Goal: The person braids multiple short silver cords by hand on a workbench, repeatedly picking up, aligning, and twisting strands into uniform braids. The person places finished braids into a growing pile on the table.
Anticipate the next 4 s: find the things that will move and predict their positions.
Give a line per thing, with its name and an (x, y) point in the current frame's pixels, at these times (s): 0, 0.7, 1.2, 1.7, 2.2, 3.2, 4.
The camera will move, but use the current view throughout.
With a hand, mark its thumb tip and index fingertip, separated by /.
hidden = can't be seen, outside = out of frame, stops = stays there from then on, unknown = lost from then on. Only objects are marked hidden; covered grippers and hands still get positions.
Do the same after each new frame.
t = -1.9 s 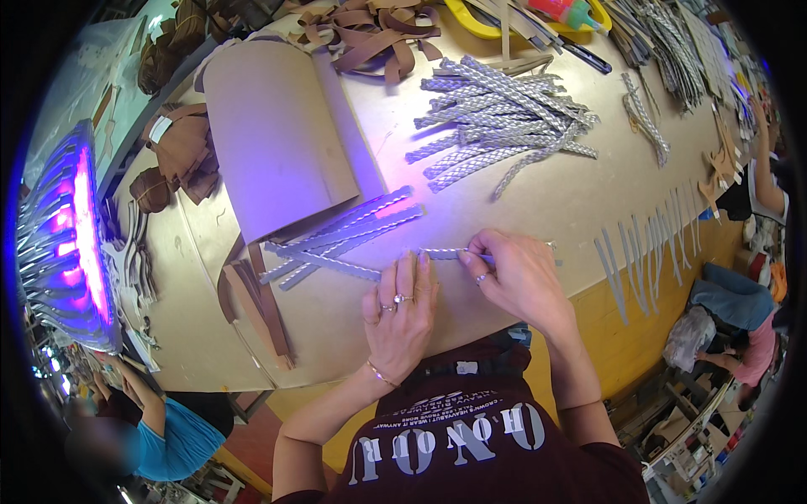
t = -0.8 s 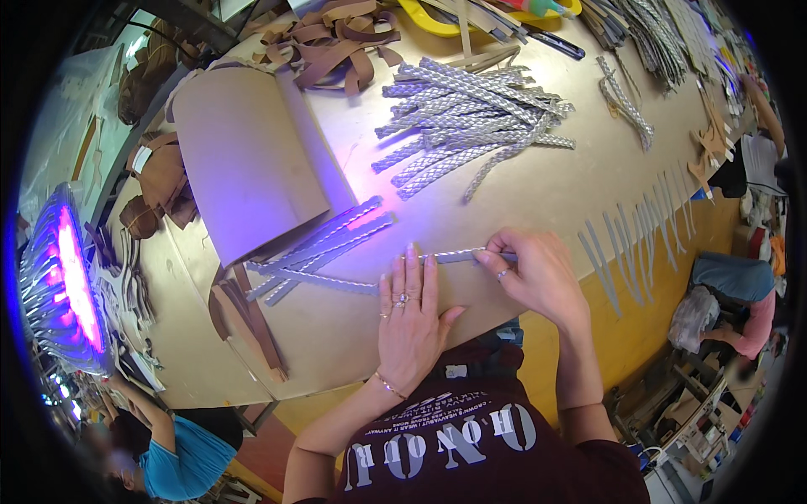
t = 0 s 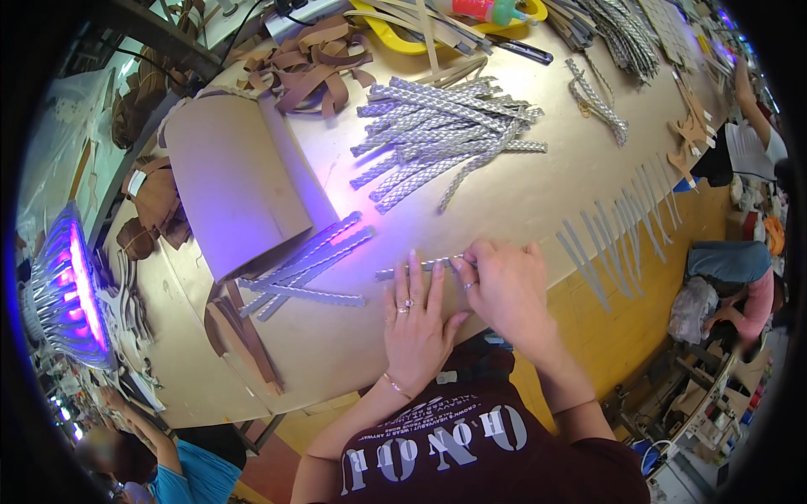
left hand: (462, 314)/(433, 264) (466, 317)/(422, 264) (476, 314)/(447, 261) (475, 313)/(448, 262) (489, 314)/(461, 258) (494, 311)/(461, 258) unknown
right hand: (460, 260)/(473, 263) (464, 262)/(476, 262) (471, 260)/(488, 262) (489, 255)/(502, 258) (487, 255)/(499, 256) (499, 249)/(510, 256) (510, 246)/(519, 252)

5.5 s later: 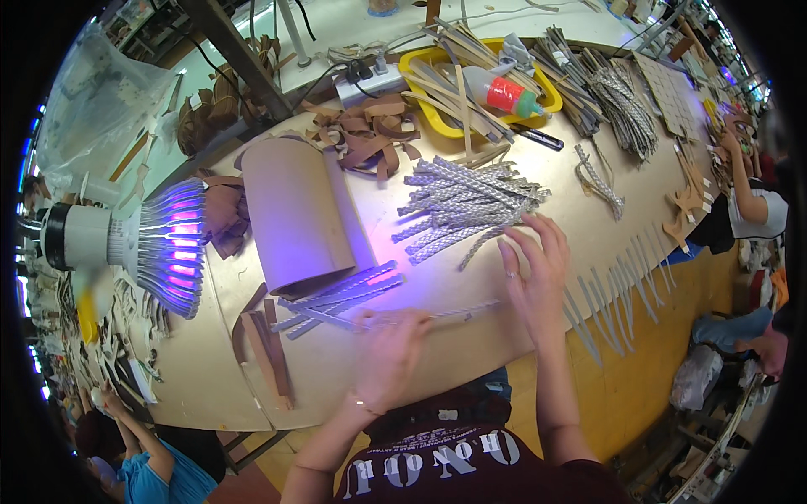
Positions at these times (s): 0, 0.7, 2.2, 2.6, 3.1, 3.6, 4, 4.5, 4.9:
silver braided strip: (431, 316) (349, 285) stops
gray backing strip: (584, 333) hidden (571, 283) (485, 307) (480, 319) (464, 338) (450, 354) hidden hidden
left hand: (422, 327)/(419, 318) (474, 349)/(474, 332) (481, 376)/(471, 334) (454, 335)/(450, 315) (451, 325)/(455, 314) (459, 357)/(463, 355) (433, 363)/(425, 346) (427, 359)/(418, 335) (427, 360)/(418, 335)
right hand: (506, 248)/(509, 232) (514, 164)/(515, 154) (593, 302)/(599, 302) (519, 299)/(523, 303) (524, 305)/(527, 308) (492, 354)/(501, 316) (461, 353)/(467, 352) (435, 327)/(442, 329) (435, 327)/(442, 329)

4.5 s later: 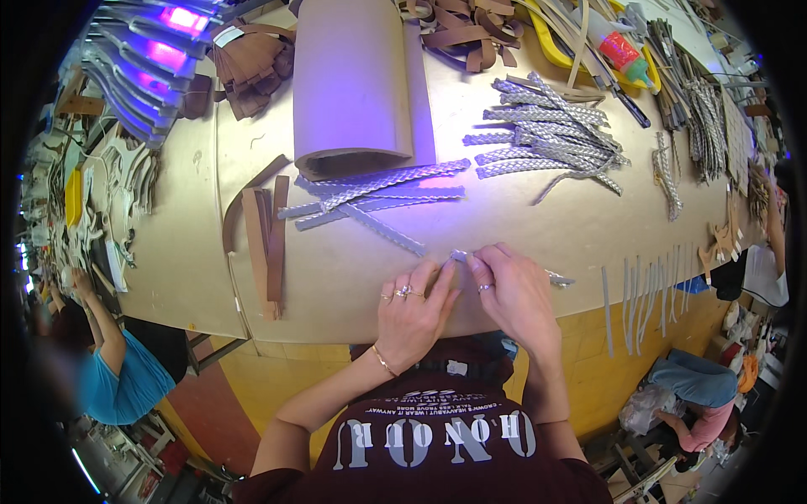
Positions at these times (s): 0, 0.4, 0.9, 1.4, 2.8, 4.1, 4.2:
left hand: (451, 292)/(451, 262) (450, 294)/(451, 262) (452, 292)/(454, 254) (449, 292)/(450, 254) (481, 314)/(467, 256) (504, 321)/(505, 267) (504, 321)/(505, 268)
right hand: (477, 259)/(480, 263) (475, 259)/(479, 263) (472, 260)/(477, 264) (494, 266)/(503, 271) (518, 268)/(526, 276) (537, 280)/(543, 287) (537, 280)/(542, 288)

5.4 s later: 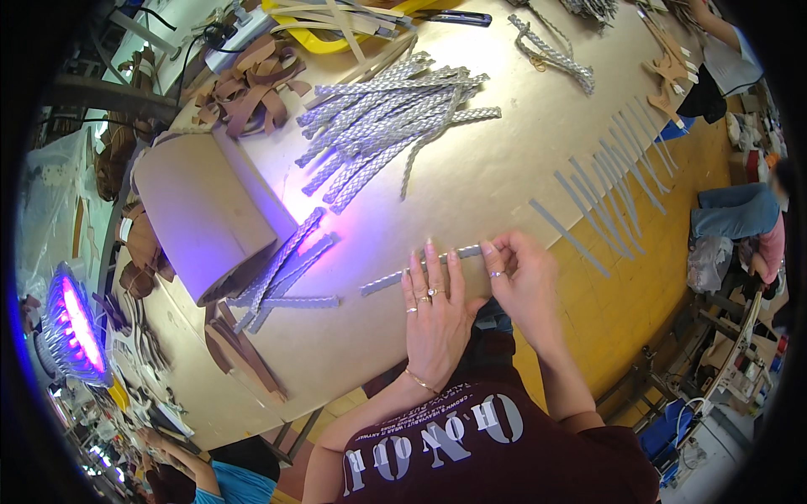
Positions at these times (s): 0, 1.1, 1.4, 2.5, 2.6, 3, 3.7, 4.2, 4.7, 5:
silver braided strip: (425, 263) (429, 263) (429, 261) (423, 265) (423, 269) (276, 295) stops
gray backing strip: (425, 267) (429, 266) (429, 265) (425, 268) (424, 271) (277, 296) stops
silver braided strip: hidden hidden hidden hidden hidden (387, 159) (435, 229) (454, 272) (436, 261) (433, 262)
gray backing strip: (567, 237) (567, 237) (567, 237) (567, 237) (567, 237) (567, 237) (567, 237) (567, 237) (563, 227) (552, 258)
left hand: (479, 299)/(449, 253) (487, 298)/(466, 249) unknown
right hand: (485, 247)/(496, 251) (492, 249)/(501, 253) (490, 250)/(501, 254) (506, 258)/(499, 238) (492, 242)/(486, 224) (383, 186)/(370, 169) (423, 258)/(424, 260) (519, 234)/(529, 213) (561, 214)/(576, 224) (524, 255)/(540, 263)

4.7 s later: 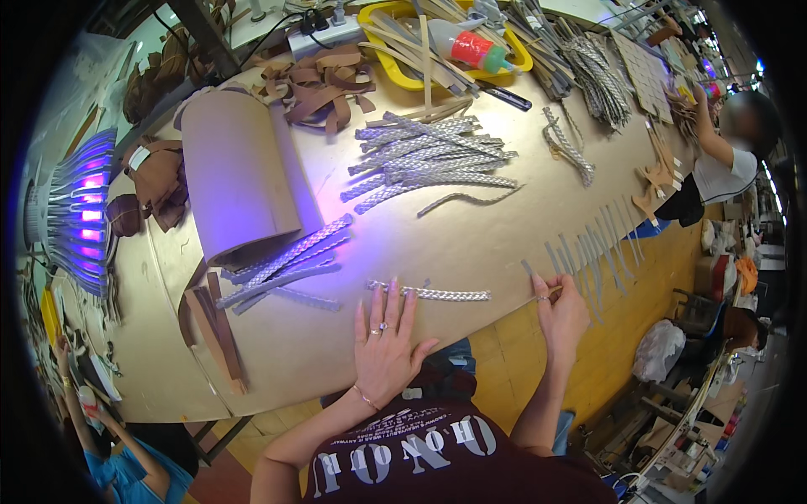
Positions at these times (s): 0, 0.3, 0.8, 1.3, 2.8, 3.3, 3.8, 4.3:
gray backing strip: (540, 290) (533, 308) (431, 338) (414, 306) (424, 299) stops
left hand: (433, 339)/(407, 292) (432, 339)/(408, 292) (398, 341)/(400, 337) (376, 317)/(366, 296) (378, 316)/(373, 284) (378, 317)/(370, 287) (401, 333)/(392, 294) (403, 333)/(388, 293)
right hand: (540, 279)/(550, 290) (509, 302)/(519, 312) (436, 349)/(450, 336) (402, 307)/(410, 306) (412, 296)/(422, 300) (409, 295)/(418, 299) (406, 293)/(417, 298) (430, 299)/(443, 302)

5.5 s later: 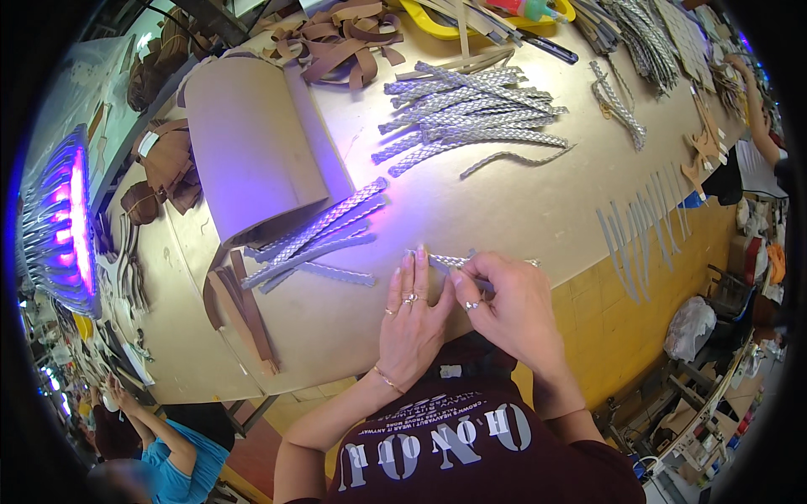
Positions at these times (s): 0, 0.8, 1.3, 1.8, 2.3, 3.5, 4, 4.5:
silver braided strip: (467, 263) (467, 262) (466, 262) (467, 262) (468, 262) (423, 272) stops
gray backing strip: (482, 285) (467, 267) (466, 267) (467, 267) (467, 265) (424, 277) stops
left hand: (432, 305)/(450, 272) (445, 305)/(427, 259) (463, 305)/(456, 264) (460, 308)/(455, 264) (469, 304)/(465, 263) (466, 316)/(432, 270) (467, 315)/(443, 271) (475, 313)/(456, 268)
right hand: (462, 274)/(471, 277) (477, 265)/(488, 268) (475, 265)/(487, 267) (502, 267)/(513, 273) (501, 264)/(512, 269) (483, 265)/(494, 267) (482, 263)/(494, 268) (490, 262)/(502, 266)

